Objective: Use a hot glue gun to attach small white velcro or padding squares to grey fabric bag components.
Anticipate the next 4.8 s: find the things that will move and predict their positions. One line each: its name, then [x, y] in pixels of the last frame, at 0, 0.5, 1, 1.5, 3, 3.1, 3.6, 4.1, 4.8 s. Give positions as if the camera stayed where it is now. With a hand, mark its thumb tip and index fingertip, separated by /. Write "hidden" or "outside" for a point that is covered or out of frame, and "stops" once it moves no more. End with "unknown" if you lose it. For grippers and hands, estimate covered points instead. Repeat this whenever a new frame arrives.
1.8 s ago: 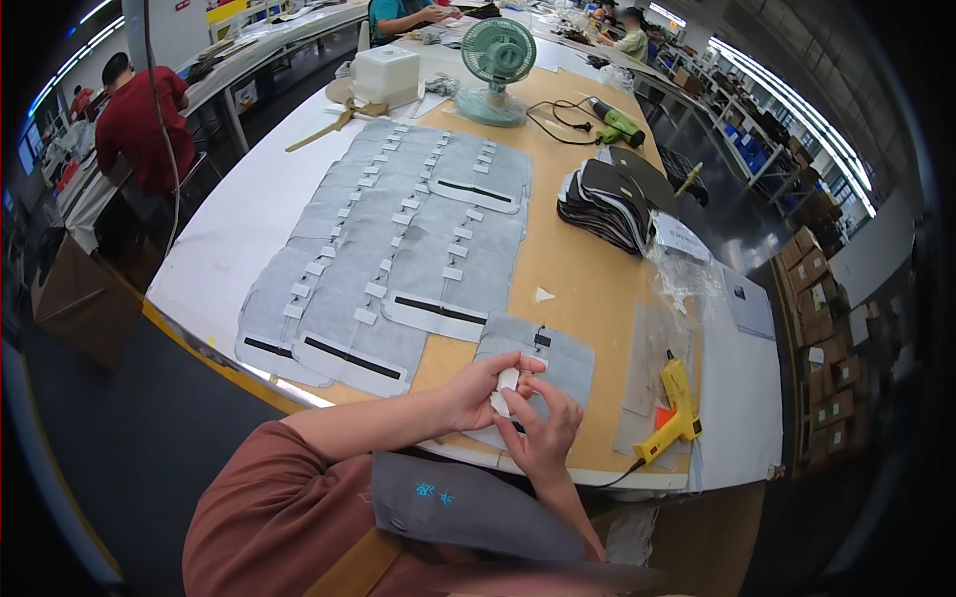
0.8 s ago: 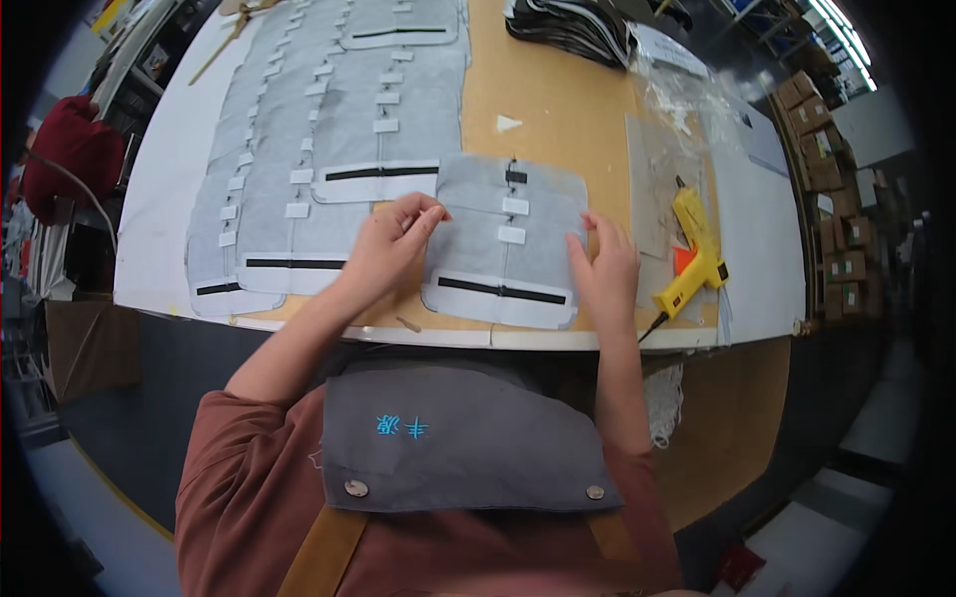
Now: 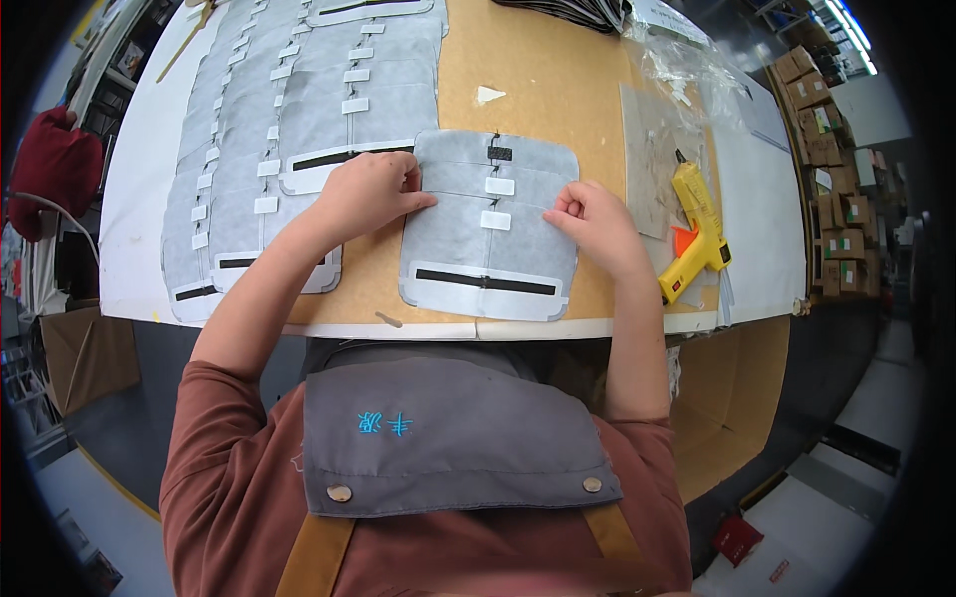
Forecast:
yellow hot glue gun: [702, 228] [702, 228] [702, 228] [702, 228] [765, 227] [790, 216] [894, 210] [667, 210] [605, 207]
left hand: [429, 203]/[403, 194] [430, 208]/[410, 196] [429, 212]/[408, 209] [387, 174]/[405, 208] [451, 314]/[452, 293] [486, 337]/[496, 301] [373, 343]/[377, 348] [381, 285]/[377, 279] [424, 205]/[443, 175]
right hand: [549, 220]/[566, 218] [549, 215]/[562, 216] [548, 213]/[561, 214] [718, 543]/[629, 502] [722, 277]/[730, 259] [762, 270]/[758, 239] [876, 252]/[871, 177] [646, 275]/[639, 211] [608, 254]/[593, 215]

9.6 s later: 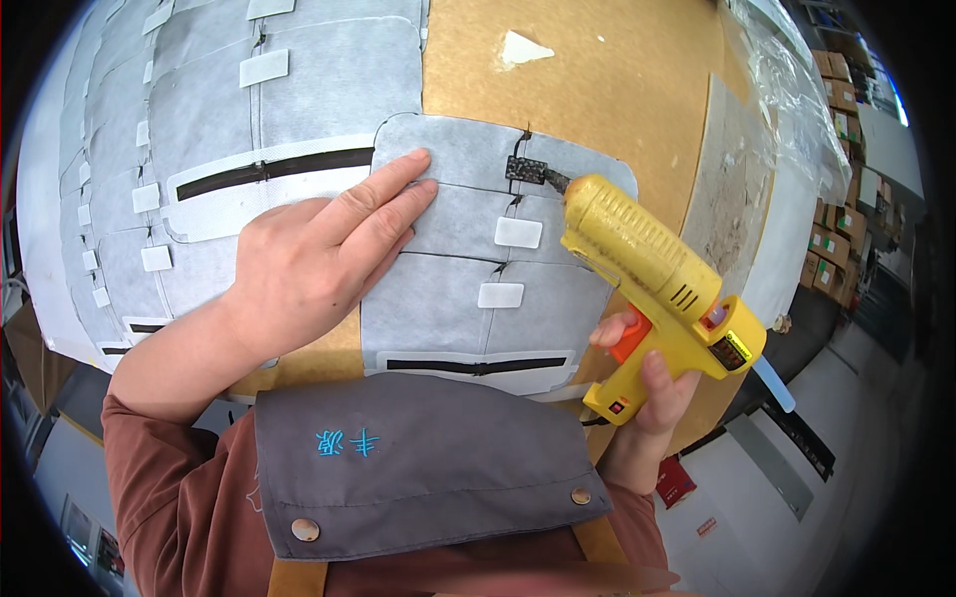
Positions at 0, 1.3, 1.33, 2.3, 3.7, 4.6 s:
yellow hot glue gun: [662, 287] [648, 274] [648, 273] [646, 274] [658, 294] [646, 285]
right hand: [650, 354]/[641, 299] [640, 348]/[641, 277] [641, 347]/[641, 276] [634, 352]/[635, 280] [650, 359]/[638, 303] [634, 360]/[639, 289]

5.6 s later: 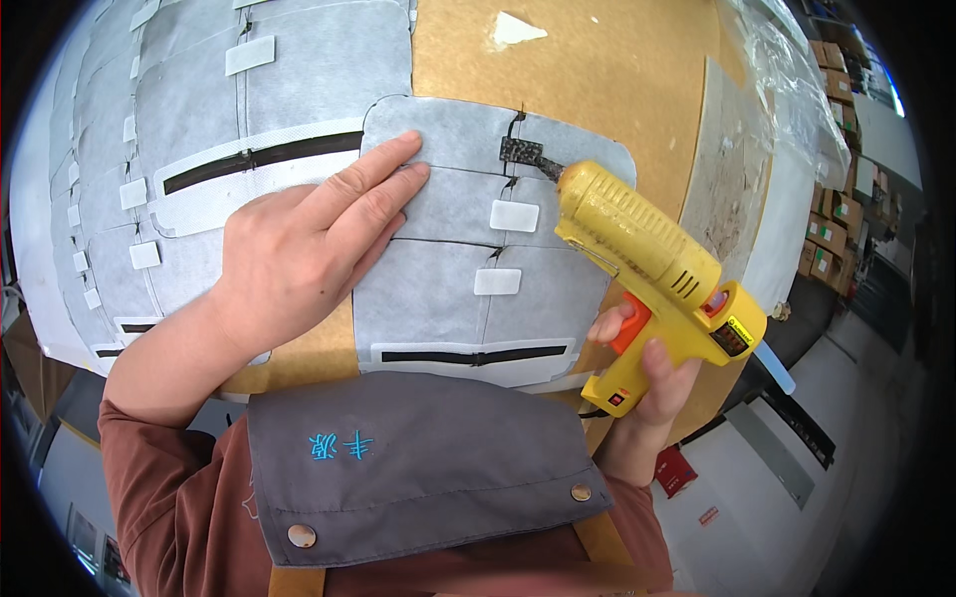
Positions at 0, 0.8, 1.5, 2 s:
yellow hot glue gun: [659, 275] [770, 299] [737, 259] [747, 444]
bunch of small white padding squares: hidden hidden [346, 358] [395, 448]
left hand: [375, 216]/[418, 172] [361, 203]/[402, 166] [348, 411]/[398, 249] [398, 469]/[442, 404]
right hand: [656, 342]/[638, 289] [762, 317]/[750, 282] [731, 295]/[717, 282] outside

